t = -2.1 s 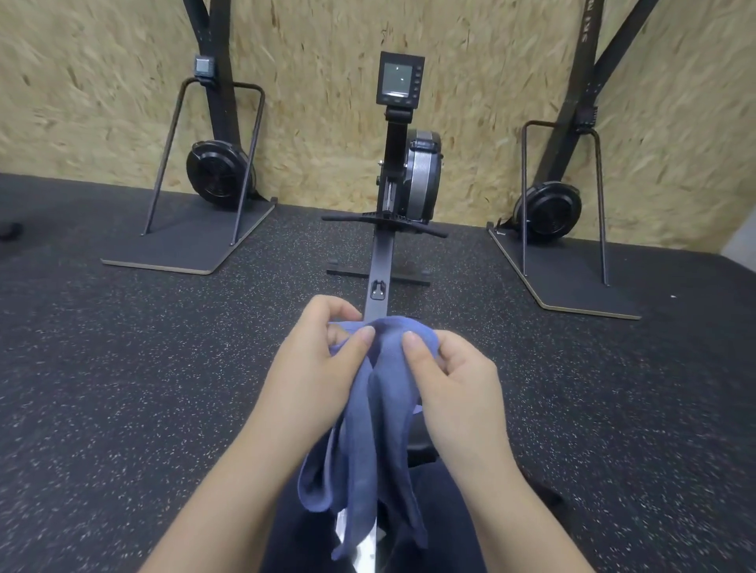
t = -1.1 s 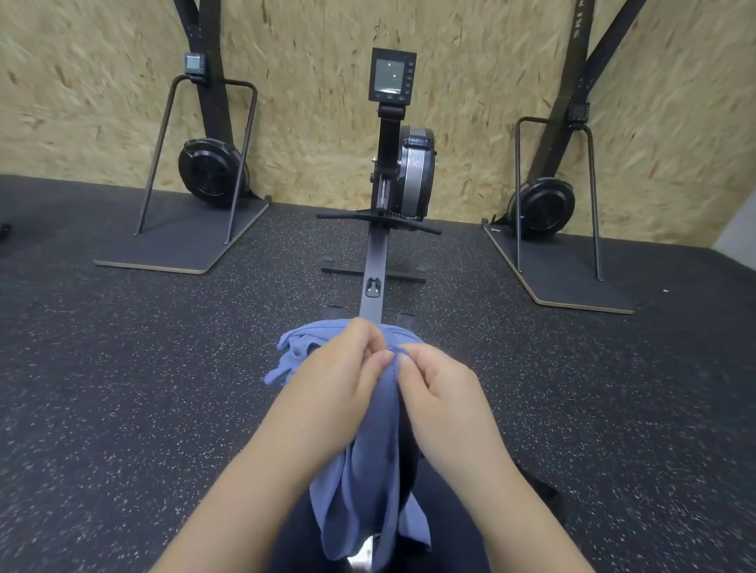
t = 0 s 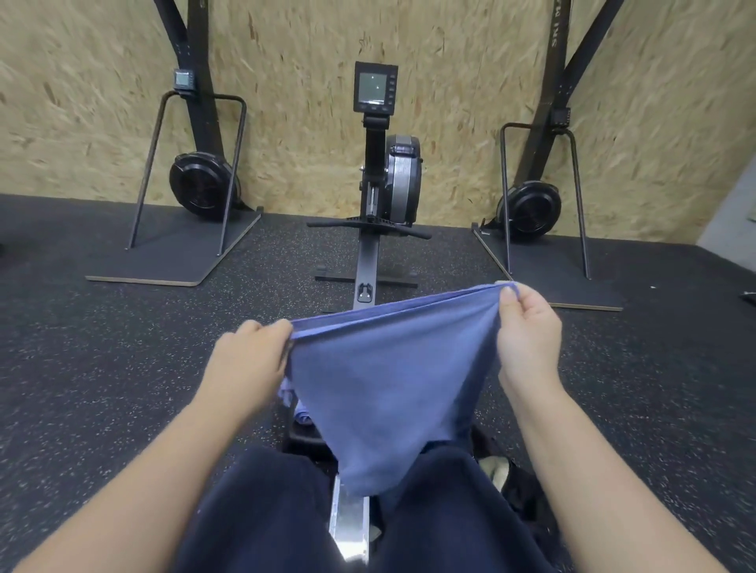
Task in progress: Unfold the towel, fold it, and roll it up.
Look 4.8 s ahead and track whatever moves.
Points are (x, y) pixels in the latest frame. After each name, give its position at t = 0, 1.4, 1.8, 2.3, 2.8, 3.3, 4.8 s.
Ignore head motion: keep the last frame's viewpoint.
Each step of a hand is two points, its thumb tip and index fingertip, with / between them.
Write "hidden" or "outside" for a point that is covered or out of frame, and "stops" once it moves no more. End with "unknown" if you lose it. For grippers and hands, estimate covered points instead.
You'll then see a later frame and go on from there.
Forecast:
blue towel with printed lettering: (387, 384) (380, 396) (368, 374) (396, 381) (364, 405) (356, 407) (364, 390)
left hand: (290, 336)/(282, 342) (284, 318)/(271, 338) (273, 284)/(279, 294) (348, 302)/(371, 297) (389, 310)/(387, 313) (382, 298)/(372, 301) (336, 349)/(317, 347)
right hand: (509, 290)/(494, 284) (505, 305)/(493, 323) (481, 298)/(489, 313) (429, 282)/(426, 303) (394, 299)/(388, 306) (373, 301)/(379, 303) (400, 349)/(406, 359)

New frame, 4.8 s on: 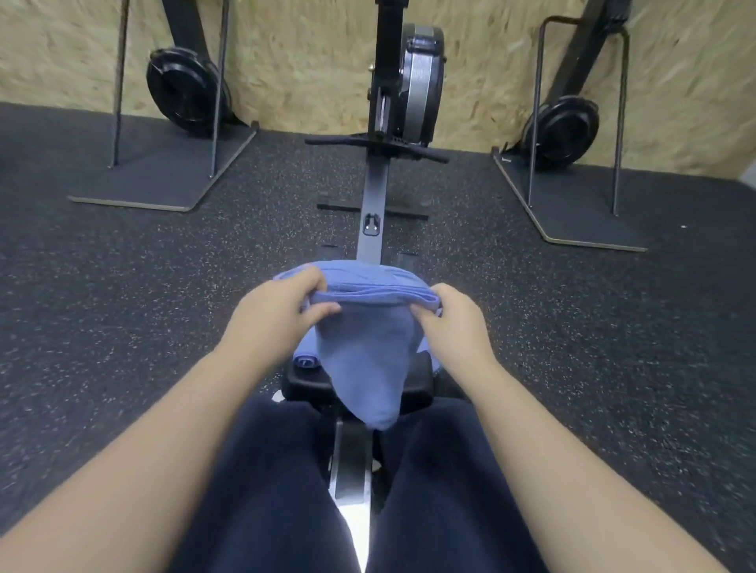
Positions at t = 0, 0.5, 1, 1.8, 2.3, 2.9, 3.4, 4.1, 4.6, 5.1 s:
blue towel with printed lettering: (371, 348) (361, 365) (367, 334) (370, 315) stops
left hand: (337, 297)/(313, 295) (341, 304)/(337, 282) (349, 283)/(349, 282) (356, 298)/(357, 273) (370, 384)/(376, 350) (351, 389)/(367, 371) (358, 369)/(358, 370) (352, 372)/(352, 374) (343, 372)/(350, 365) (353, 378)/(353, 371)
right hand: (417, 299)/(423, 311) (407, 309)/(417, 323) (404, 294)/(402, 298) (403, 292)/(405, 276) (418, 342)/(424, 326) (375, 392)/(374, 364) (371, 396)/(373, 366) (382, 369)/(377, 371) (393, 363)/(394, 366) (393, 373)/(390, 373)

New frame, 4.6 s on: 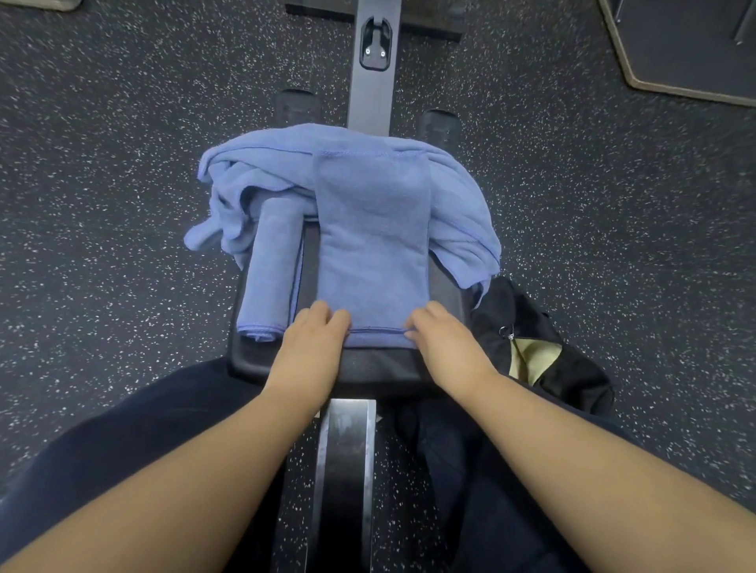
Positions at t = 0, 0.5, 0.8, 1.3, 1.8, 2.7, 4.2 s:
blue towel with printed lettering: (373, 250) (373, 249) (373, 247) (375, 253) (375, 251) (380, 264) (377, 273)
left hand: (328, 340)/(339, 329) (344, 352)/(344, 338) (335, 330)/(344, 321) (347, 311)/(339, 319) (359, 332)/(351, 316) (359, 324)/(361, 322) (358, 316)/(360, 300)
right hand: (410, 326)/(411, 327) (410, 348)/(404, 343) (412, 350)/(407, 336) (400, 316)/(406, 319) (403, 336)/(400, 324) (408, 333)/(402, 323) (405, 309)/(392, 294)

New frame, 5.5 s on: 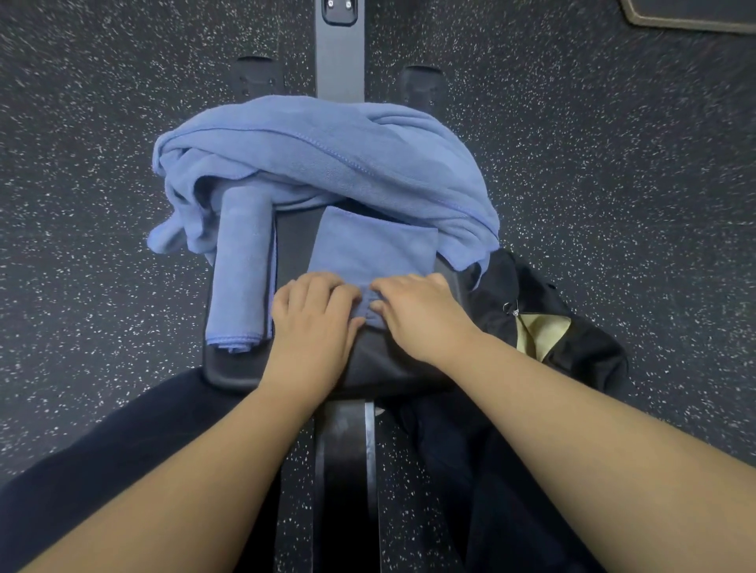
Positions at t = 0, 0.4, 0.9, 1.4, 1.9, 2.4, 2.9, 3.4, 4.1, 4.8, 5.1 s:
blue towel with printed lettering: (369, 267) (374, 264) (374, 254) (374, 266) (371, 278) (371, 269) (315, 258) (303, 249) (303, 267) stops
blue microfiber towel: (340, 154) (340, 154) (340, 154) (340, 154) (340, 154) (340, 154) (340, 154) (340, 154) (322, 149) (319, 140) (340, 48)
left hand: (358, 314)/(348, 295) (355, 322)/(360, 287) (362, 297)/(361, 271) (365, 280)/(362, 277) (347, 310)/(358, 279) (351, 277)/(370, 221) (250, 269)/(247, 225) (252, 273)/(252, 231) (251, 178)/(256, 145) (172, 63)/(176, 66) outside
right hand: (372, 289)/(369, 283) (376, 279)/(379, 280) (377, 299)/(388, 287) (374, 293)/(377, 274) (379, 275)/(388, 281) (380, 291)/(386, 270) (316, 267)/(333, 229) (286, 253)/(316, 245) (353, 165)/(354, 156) (399, 134)/(401, 130) outside

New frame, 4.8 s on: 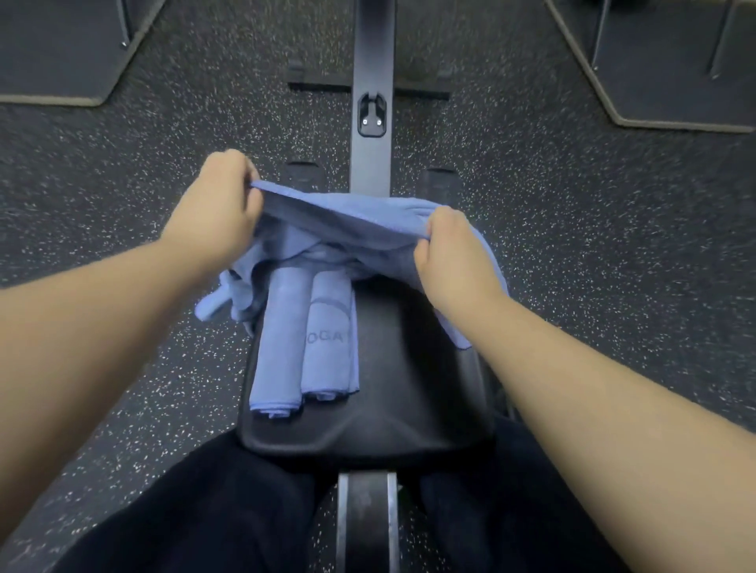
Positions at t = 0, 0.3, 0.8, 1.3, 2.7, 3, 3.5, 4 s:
blue microfiber towel: (352, 227) (379, 167) (426, 153) (558, 544) outside outside outside outside
left hand: (252, 180)/(254, 182) (181, 23)/(176, 17) unknown
right hand: (426, 231)/(427, 227) (536, 127)/(532, 123) unknown

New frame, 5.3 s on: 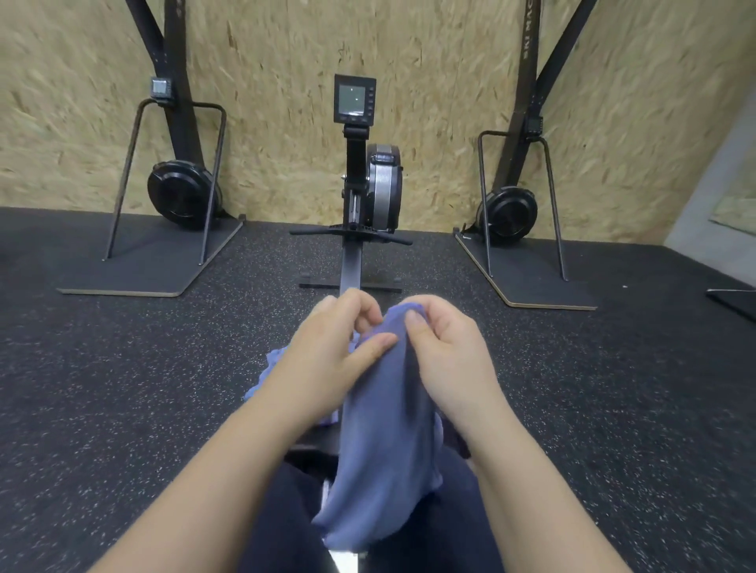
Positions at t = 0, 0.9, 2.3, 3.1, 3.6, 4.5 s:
blue microfiber towel: (385, 431) (396, 364) (387, 366) (386, 417) (391, 391) (453, 358)
left hand: (391, 337)/(381, 331) (262, 304)/(249, 299) (246, 267)/(237, 272) (381, 217)/(403, 245) (391, 242)/(384, 249) (378, 322)/(361, 300)
right hand: (411, 311)/(389, 311) (549, 268)/(532, 265) (564, 255)/(544, 258) (401, 220)/(399, 228) (412, 229)/(390, 234) (490, 193)/(481, 194)

